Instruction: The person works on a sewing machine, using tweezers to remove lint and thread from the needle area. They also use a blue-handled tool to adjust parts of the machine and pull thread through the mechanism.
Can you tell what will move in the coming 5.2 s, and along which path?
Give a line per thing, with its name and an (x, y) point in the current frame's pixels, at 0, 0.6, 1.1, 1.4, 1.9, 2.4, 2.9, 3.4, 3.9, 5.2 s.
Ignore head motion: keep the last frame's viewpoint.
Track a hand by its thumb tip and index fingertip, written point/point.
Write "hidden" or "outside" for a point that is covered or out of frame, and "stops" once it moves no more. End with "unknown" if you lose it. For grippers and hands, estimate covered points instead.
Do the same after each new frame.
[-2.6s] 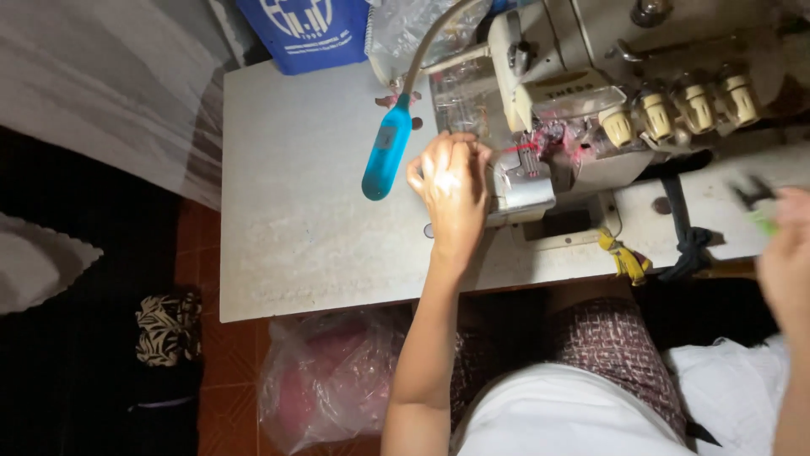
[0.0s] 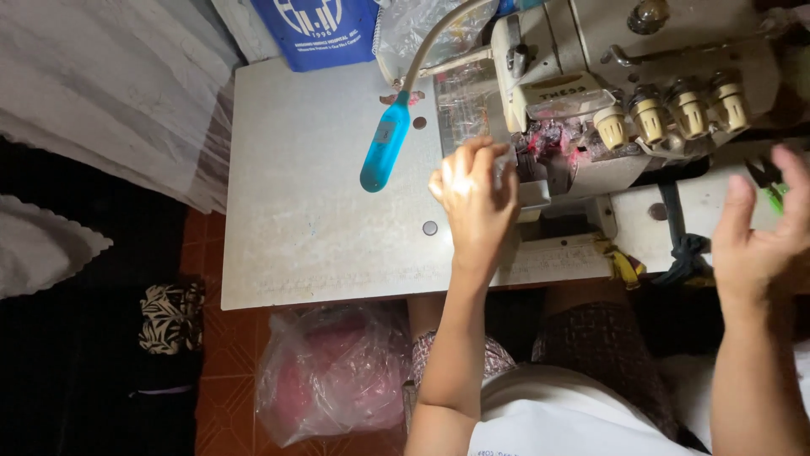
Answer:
thin pale thread: hidden hidden (526, 161) (524, 167) (523, 173) (532, 153) (533, 152) hidden hidden (539, 224)
left hand: (508, 167)/(503, 149) (516, 144)/(517, 161) (525, 167)/(521, 165) (523, 176)/(516, 169) (521, 189)/(512, 180) (532, 154)/(523, 152) (531, 153)/(525, 162) (444, 392)/(456, 391) (404, 339)/(406, 330) (550, 350)/(550, 346)
right hand: (734, 174)/(764, 153) (702, 211)/(703, 202) (727, 220)/(724, 210) (725, 205)/(717, 197) (665, 139)/(658, 131) (686, 113)/(646, 112) (625, 105)/(612, 98) (627, 95)/(620, 105) (639, 103)/(613, 110) (644, 118)/(610, 118)

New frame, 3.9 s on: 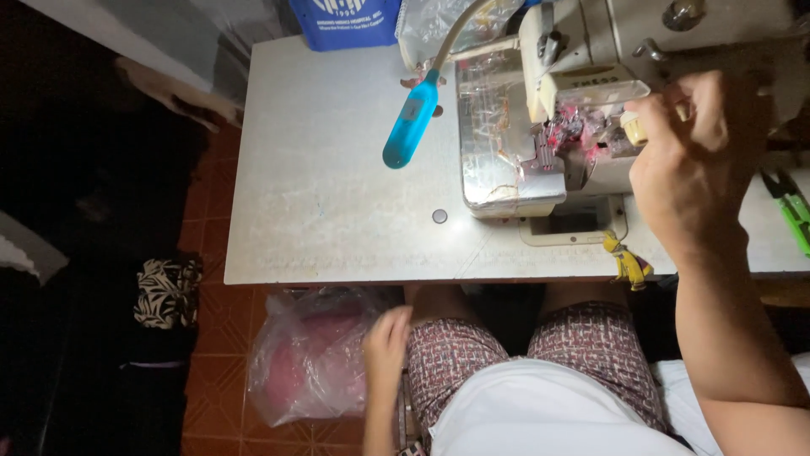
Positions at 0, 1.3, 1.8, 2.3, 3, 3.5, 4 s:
green thread snips: (794, 213) (794, 213) (794, 213) (726, 227) (649, 243) (784, 195) (784, 195)
thin pale thread: hidden (549, 222) (541, 225) (551, 228) (547, 246) hidden hidden
left hand: (405, 327)/(408, 318) (550, 347)/(551, 343) (562, 293)/(536, 278) (552, 277)/(560, 265) (537, 300)/(541, 292) (661, 346)/(665, 351) (667, 339)/(669, 337)
right hand: (667, 102)/(640, 108) (671, 118)/(637, 116) unknown

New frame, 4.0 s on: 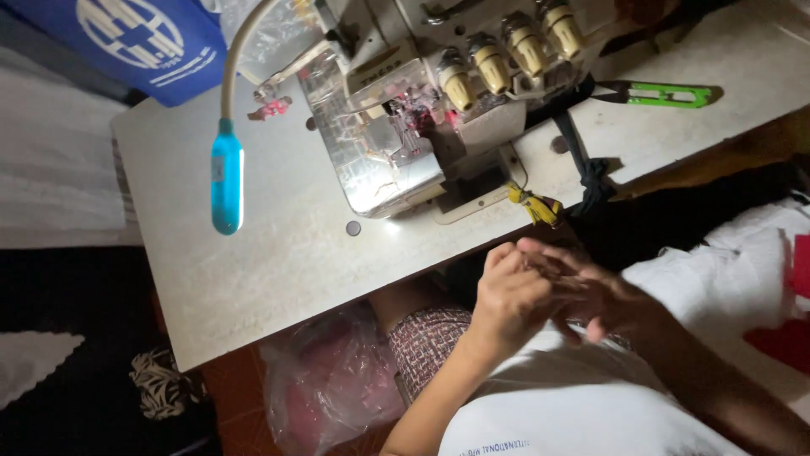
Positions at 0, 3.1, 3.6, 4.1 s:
red thread: hidden (356, 137) (395, 124) (327, 147)
left hand: (565, 290)/(567, 286) (309, 118)/(315, 113) (393, 129)/(377, 138) (279, 160)/(279, 174)
right hand: (563, 297)/(548, 268) (600, 56)/(543, 37) (548, 36)/(525, 21) (564, 21)/(540, 25)

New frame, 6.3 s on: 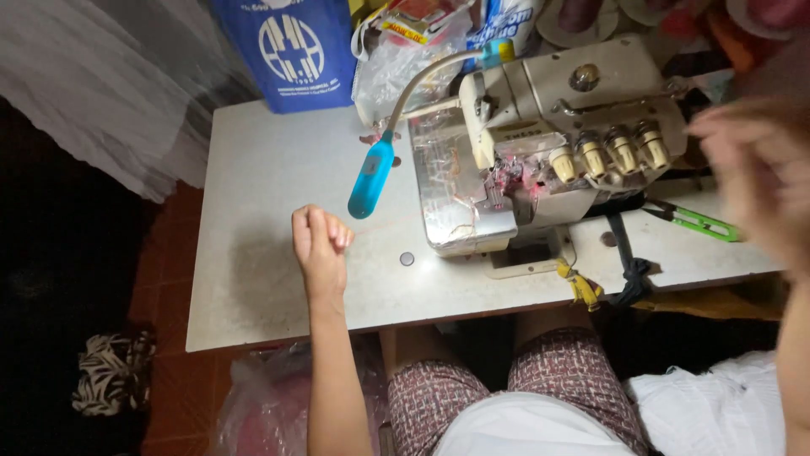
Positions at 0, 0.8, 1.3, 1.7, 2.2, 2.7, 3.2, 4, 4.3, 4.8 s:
red thread: (386, 225) (424, 210) (426, 210) (426, 184) (433, 178) (433, 178) (436, 190) (432, 194) (423, 182) (319, 203)
left hand: (311, 210)/(319, 217) (380, 231)/(382, 232) (418, 221)/(401, 218) (403, 189)/(388, 210) (401, 178)/(389, 203) (390, 177)/(383, 200) (398, 196)/(387, 227) (386, 200)/(379, 229) (342, 182)/(335, 213) (273, 213)/(272, 240)

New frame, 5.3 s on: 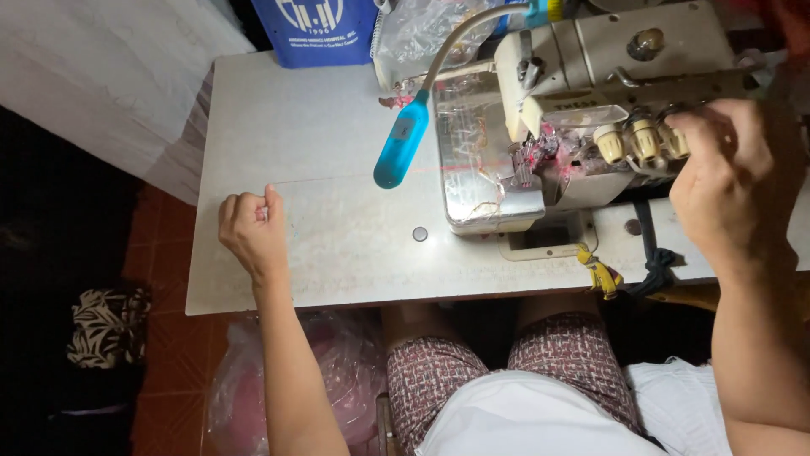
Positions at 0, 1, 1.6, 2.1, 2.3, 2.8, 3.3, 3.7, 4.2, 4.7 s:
red thread: (329, 179) (460, 176) (455, 156) (364, 136) (346, 140) (273, 160) (315, 178) (455, 148) (476, 143) (442, 137)
left hand: (266, 190)/(262, 217) (269, 192)/(276, 181) (417, 162)/(434, 166) (327, 135)/(350, 130) (282, 143)/(306, 133) (147, 172)/(166, 150) (120, 226)/(125, 212) (447, 168)/(433, 153) (467, 136)/(471, 136) (505, 180)/(495, 173)
right hand: (705, 124)/(683, 118) (711, 140)/(681, 130) (715, 137)/(686, 127) (712, 125)/(687, 128) (717, 125)/(691, 124) (718, 124)/(686, 125) (718, 124)/(687, 123) (715, 139)/(685, 127) (715, 132)/(689, 126) (715, 140)/(688, 127)

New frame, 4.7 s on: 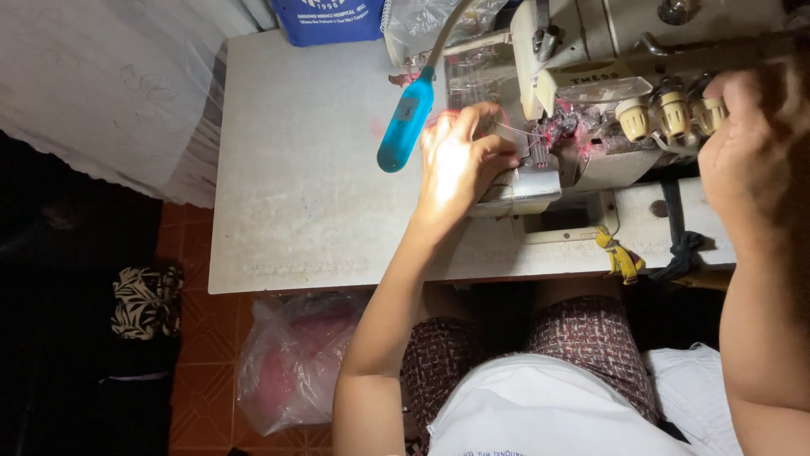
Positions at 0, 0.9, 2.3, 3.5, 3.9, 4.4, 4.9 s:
green thread snips: hidden hidden (766, 197) (434, 235) (698, 224) outside outside
red thread: (453, 115) (481, 122) (441, 112) (406, 232) (374, 214) (474, 242) (603, 278)
left hand: (518, 160)/(508, 152) (475, 129)/(471, 126) (522, 149)/(506, 145) (417, 237)/(410, 239) (395, 227)/(395, 223) (624, 355)/(608, 364) (564, 278)/(559, 270)
right hand: (753, 114)/(722, 99) (758, 111)/(724, 97) (790, 190)/(797, 170) (452, 244)/(439, 228) (675, 219)/(696, 200) (677, 361)/(545, 305) (652, 294)/(641, 286)

